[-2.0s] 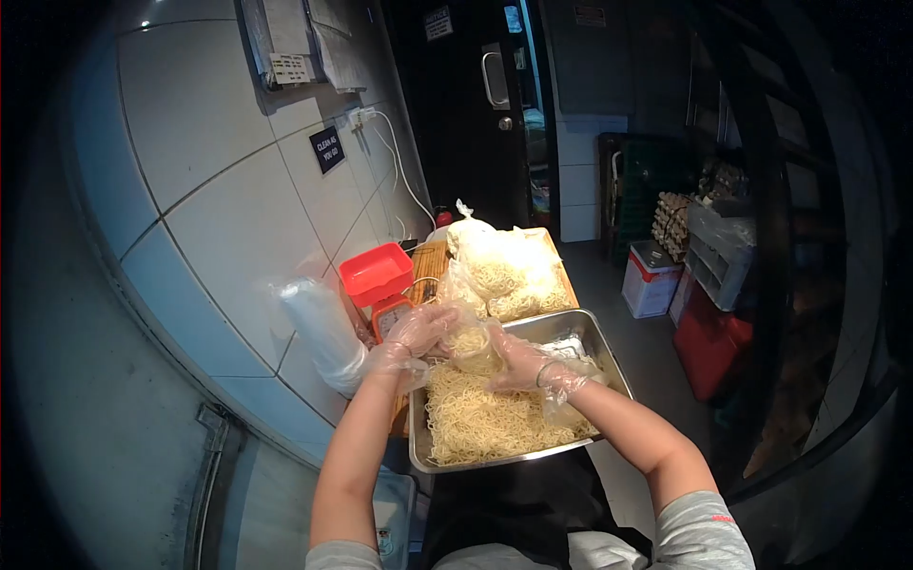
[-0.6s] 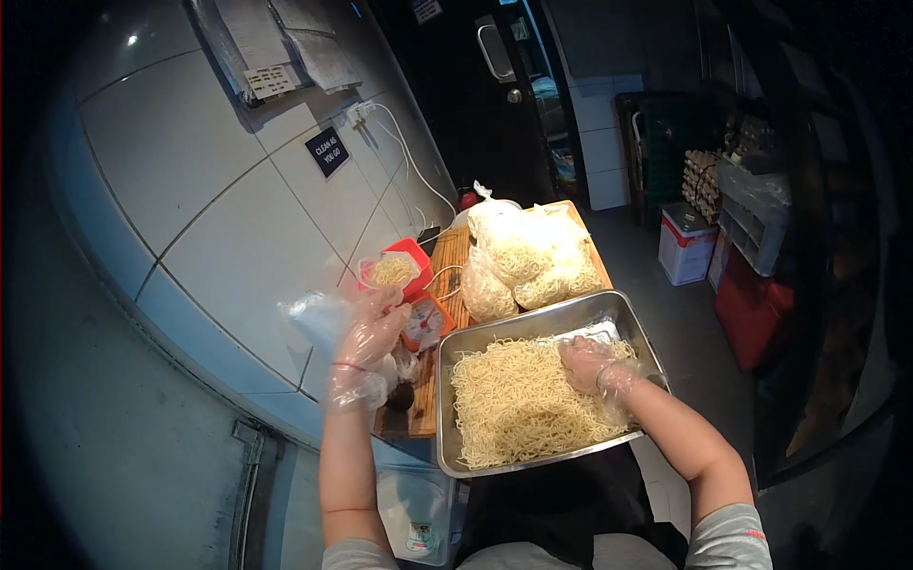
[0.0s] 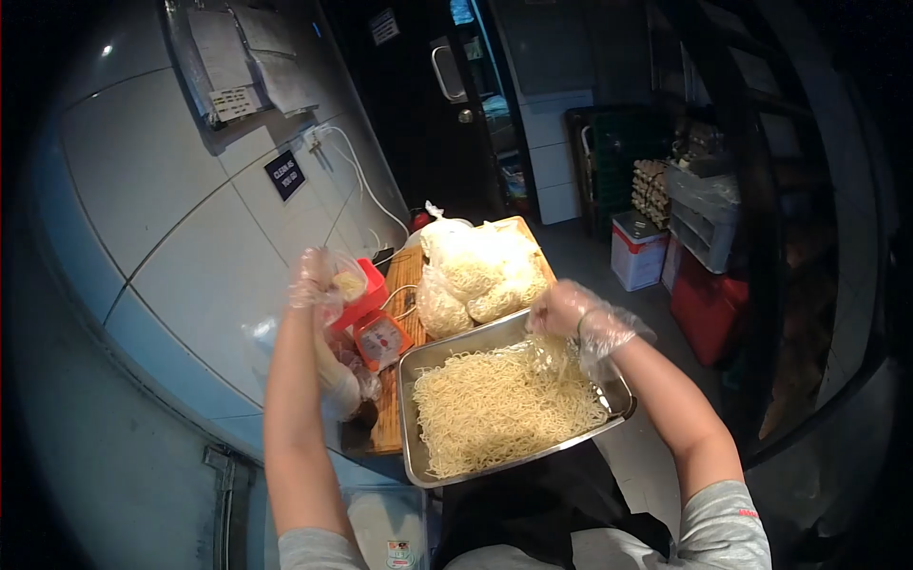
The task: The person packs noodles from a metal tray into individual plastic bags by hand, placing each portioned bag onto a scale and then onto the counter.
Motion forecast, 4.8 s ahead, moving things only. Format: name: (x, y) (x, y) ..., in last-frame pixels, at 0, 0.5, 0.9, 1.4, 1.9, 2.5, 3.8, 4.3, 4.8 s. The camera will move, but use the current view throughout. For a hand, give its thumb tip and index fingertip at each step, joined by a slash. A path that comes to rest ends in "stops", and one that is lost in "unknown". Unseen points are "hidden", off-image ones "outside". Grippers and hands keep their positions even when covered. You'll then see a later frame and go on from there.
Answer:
clear plastic bag of noodles: (345, 284) (456, 359) (460, 372) (466, 374) (467, 371) (464, 370) (345, 253) (362, 287) (361, 285)
small handful of noodles: (549, 349) (481, 272) (434, 328) (475, 346) (431, 322) (470, 326) hidden hidden hidden
left hand: (339, 268)/(329, 256) (431, 330)/(443, 306) (430, 356)/(445, 329) (434, 353)/(447, 323) (431, 351)/(445, 318) (433, 348)/(443, 319) (330, 222)/(328, 212) (356, 305)/(351, 273) (354, 304)/(351, 288)
right hand: (541, 322)/(536, 320) (462, 230)/(465, 225) (437, 311)/(434, 307) (491, 362)/(469, 335) (422, 302)/(408, 296) (489, 328)/(472, 316) (521, 376)/(522, 349) (526, 371)/(522, 347) (528, 370)/(523, 347)

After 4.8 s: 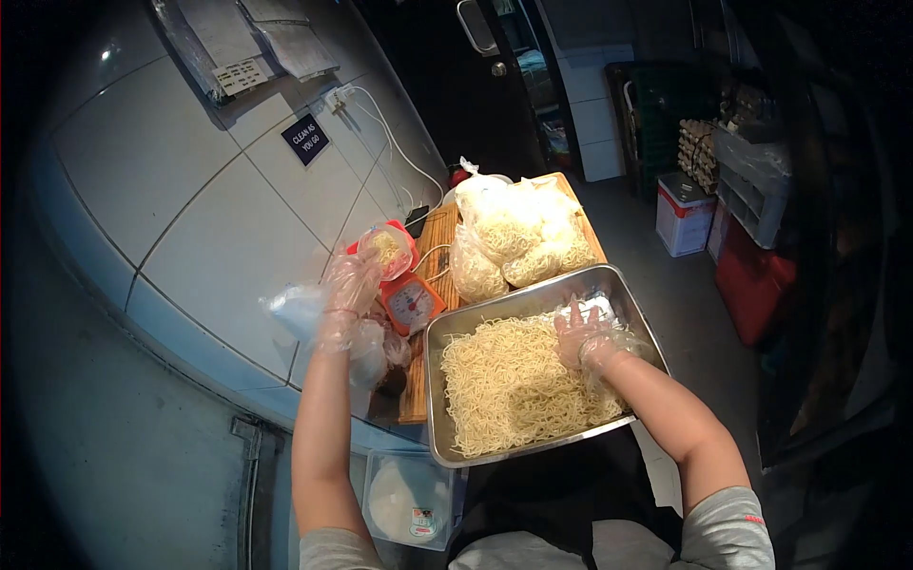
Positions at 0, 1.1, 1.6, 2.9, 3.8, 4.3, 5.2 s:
clear plastic bag of noodles: (385, 249) (493, 340) (487, 345) (383, 236) (391, 239) (397, 210) (510, 222)
left hand: (378, 269)/(376, 252) (466, 319)/(483, 282) (455, 321)/(467, 284) (372, 222)/(369, 202) (365, 285)/(361, 258) (389, 187)/(380, 170) (540, 220)/(521, 207)
right hand: (565, 343)/(561, 316) (459, 227)/(468, 224) (517, 331)/(520, 319) (571, 340)/(575, 334) (571, 347)/(572, 343) (571, 349)/(572, 347) (570, 349)/(572, 332)

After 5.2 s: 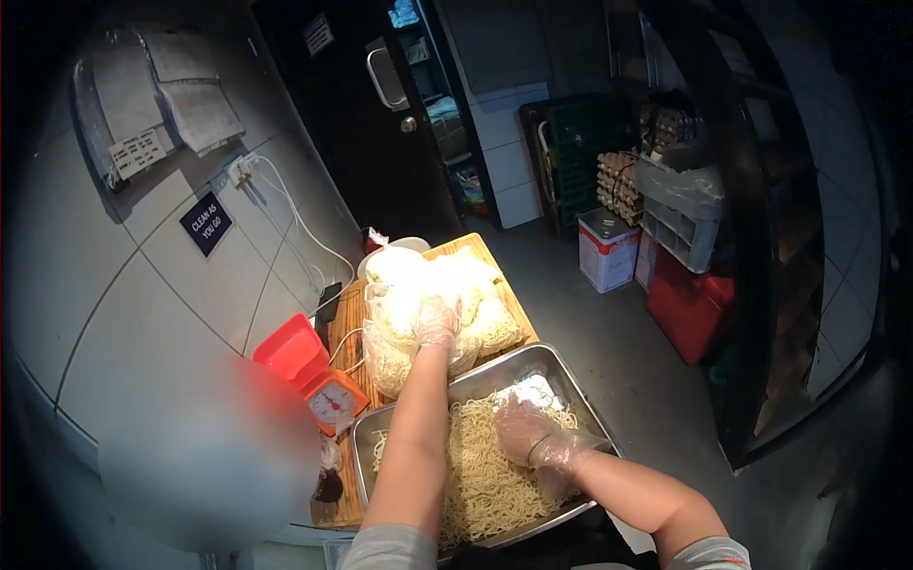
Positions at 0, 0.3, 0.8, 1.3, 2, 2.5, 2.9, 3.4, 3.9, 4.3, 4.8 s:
clear plastic bag of noodles: (425, 302) (416, 314) (401, 321) stops
empty clear plastic bag: hidden hidden hidden hidden (184, 441) (337, 410) (404, 434) (436, 389) (394, 406) (380, 422) (372, 423)
left hand: (457, 297)/(435, 283) (457, 308)/(437, 289) (439, 380)/(430, 341) (224, 410)/(201, 392) (149, 382)/(152, 380) (415, 384)/(411, 384) (442, 405)/(435, 394) (452, 473)/(452, 458) (403, 464)/(404, 436) (382, 482)/(375, 449) (376, 481)/(369, 450)
right hand: (507, 435)/(507, 416) (505, 436)/(507, 421) (505, 435)/(507, 422) (470, 381)/(458, 355) (478, 382)/(461, 353) (482, 382)/(464, 355) (447, 411)/(440, 356) (455, 400)/(465, 398) (408, 444)/(407, 392) (392, 439)/(408, 406) (466, 373)/(484, 361)

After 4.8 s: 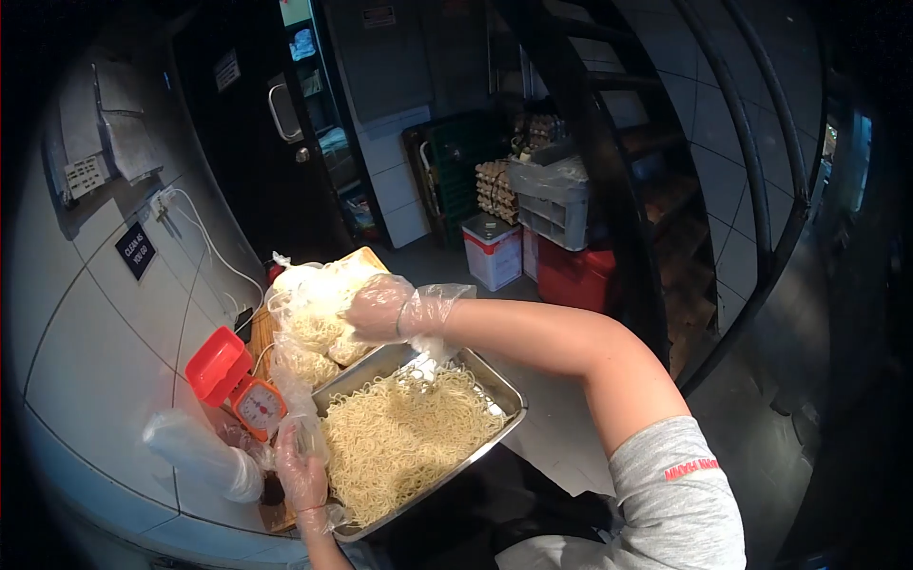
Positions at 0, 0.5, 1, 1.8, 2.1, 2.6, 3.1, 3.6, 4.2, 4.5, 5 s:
empty clear plastic bag: (297, 403) (296, 398) (297, 399) (297, 398) (297, 398) (297, 397) (316, 384) (333, 403) stops
left hand: (309, 456)/(298, 426) (307, 457)/(298, 429) (308, 456)/(299, 429) (306, 458)/(299, 430) (306, 455)/(303, 431) (306, 456)/(299, 431) (319, 450)/(309, 426) (231, 414)/(261, 312) (635, 539)/(686, 252) (679, 510)/(700, 322) (679, 509)/(669, 216)
right hand: (363, 331)/(376, 322) (507, 235)/(510, 233) (512, 176)/(521, 176) (551, 151)/(554, 151) (523, 154)/(523, 153) (471, 138)/(470, 137) (444, 144)/(443, 141) (427, 177)/(426, 172) (413, 215)/(413, 206) (414, 214)/(414, 211) (402, 213)/(400, 206)

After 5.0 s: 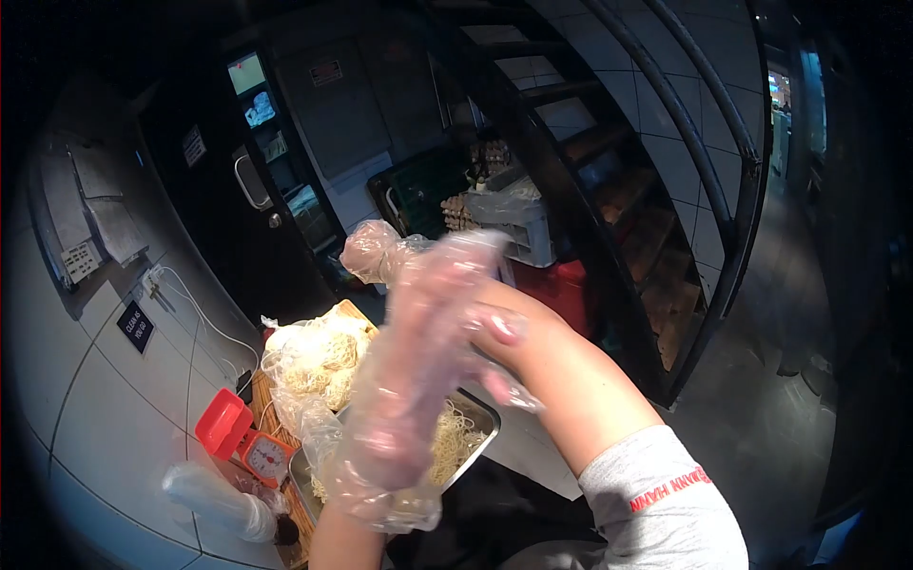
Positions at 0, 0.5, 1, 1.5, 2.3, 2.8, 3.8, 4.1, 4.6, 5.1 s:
empty clear plastic bag: (318, 435) (318, 435) (318, 435) (318, 435) (318, 435) (318, 435) (295, 401) (308, 392) (304, 419) (307, 423)
left hand: (373, 448)/(480, 240) (435, 337)/(463, 186) (573, 131)/(535, 122) (608, 236)/(597, 168) (232, 297)/(187, 270) (294, 451)/(272, 434) (329, 476)/(317, 453) (320, 471)/(305, 450) stops
right hand: (354, 268)/(353, 261) (343, 295)/(343, 291) (318, 355)/(321, 353) (328, 362)/(330, 360) (348, 327)/(349, 325) (376, 404)/(356, 382) (316, 442)/(316, 429) (295, 382)/(296, 366) (359, 267)/(370, 249) (394, 237)/(407, 220)

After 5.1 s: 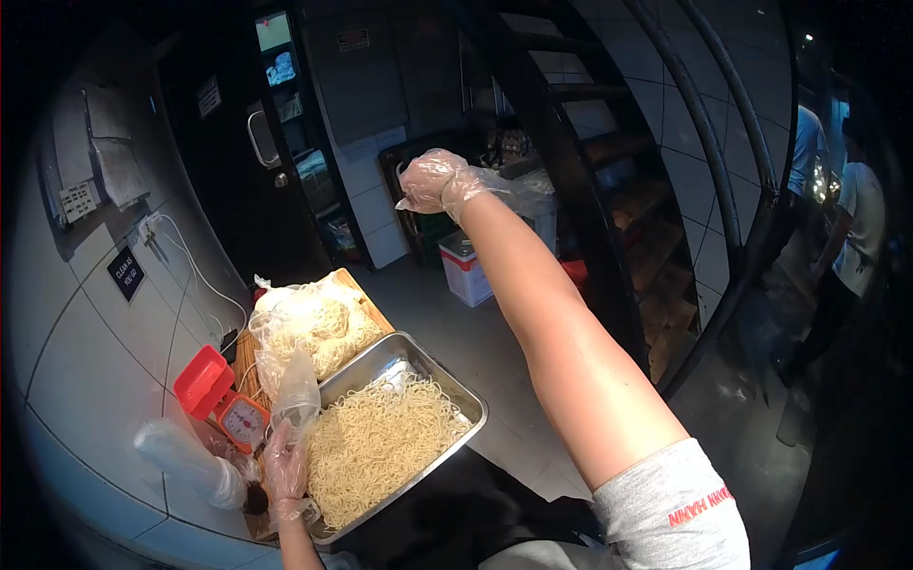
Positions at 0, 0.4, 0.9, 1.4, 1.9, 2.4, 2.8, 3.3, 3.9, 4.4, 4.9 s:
right hand: (406, 209)/(422, 193) (410, 203)/(431, 193) (313, 293)/(324, 283) (407, 239)/(411, 237) (444, 223)/(445, 222) (353, 268)/(360, 258) (369, 277)/(372, 274) (437, 226)/(441, 227) (402, 227)/(409, 228) (355, 267)/(366, 257) (445, 242)/(449, 238)

